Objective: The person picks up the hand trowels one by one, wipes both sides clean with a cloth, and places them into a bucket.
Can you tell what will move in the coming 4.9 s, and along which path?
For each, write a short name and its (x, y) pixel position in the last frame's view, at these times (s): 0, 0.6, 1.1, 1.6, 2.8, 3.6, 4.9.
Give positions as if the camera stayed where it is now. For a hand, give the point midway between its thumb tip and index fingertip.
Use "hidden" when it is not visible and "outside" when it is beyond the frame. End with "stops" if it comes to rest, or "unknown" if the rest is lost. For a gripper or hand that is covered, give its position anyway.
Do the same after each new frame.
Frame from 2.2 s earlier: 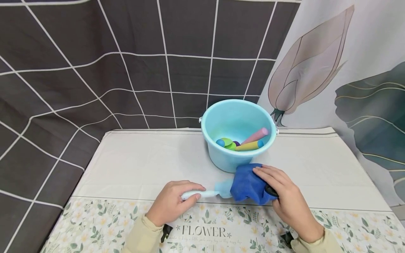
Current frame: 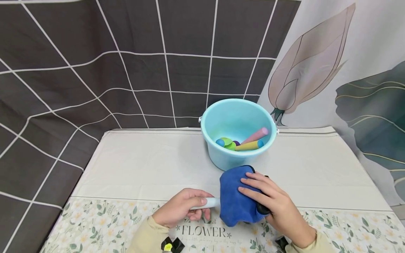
light blue hand trowel with white handle: (216, 202) (215, 204) (215, 205) (216, 198) (211, 190) (214, 188) (205, 181)
blue cloth with black trim: (242, 195) (240, 198) (241, 197) (242, 196) (236, 194) (238, 193) (254, 187)
left hand: (215, 203) (213, 207) (212, 210) (211, 199) (206, 190) (201, 187) (187, 180)
right hand: (254, 193) (254, 199) (256, 201) (258, 199) (247, 200) (254, 199) (269, 192)

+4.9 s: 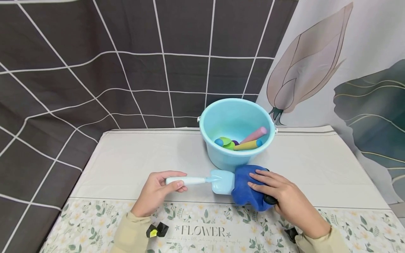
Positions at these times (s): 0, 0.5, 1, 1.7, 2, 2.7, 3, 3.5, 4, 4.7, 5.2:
light blue hand trowel with white handle: (204, 181) (204, 179) (209, 183) (218, 190) (218, 192) (214, 192) (214, 192) (216, 191) (217, 191) (211, 186) (205, 183)
blue cloth with black trim: (252, 187) (259, 181) (260, 179) (246, 186) (243, 189) (238, 193) (238, 193) (240, 193) (243, 192) (247, 188) (249, 188)
left hand: (186, 180) (186, 180) (192, 183) (205, 190) (210, 192) (208, 191) (207, 190) (206, 190) (203, 188) (194, 184) (187, 181)
right hand: (268, 192) (275, 184) (276, 181) (256, 188) (250, 195) (247, 196) (251, 198) (257, 198) (261, 196) (263, 193) (264, 191)

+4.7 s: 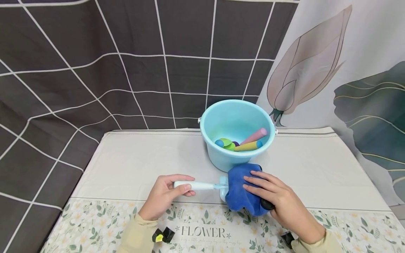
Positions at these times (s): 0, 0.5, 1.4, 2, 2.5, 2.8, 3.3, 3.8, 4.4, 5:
light blue hand trowel with white handle: (211, 186) (205, 184) (197, 179) (192, 183) (174, 166) (174, 132) (204, 108) (215, 115) (217, 127) (220, 134)
blue cloth with black trim: (247, 189) (249, 189) (254, 188) (251, 189) (255, 190) (260, 191) (263, 189) (278, 190) (304, 195) (310, 192)
left hand: (195, 184) (188, 182) (177, 178) (176, 180) (153, 166) (150, 137) (196, 107) (214, 113) (219, 122) (223, 127)
right hand: (263, 194) (264, 192) (269, 191) (268, 191) (274, 192) (280, 191) (284, 189) (291, 185) (309, 183) (316, 179)

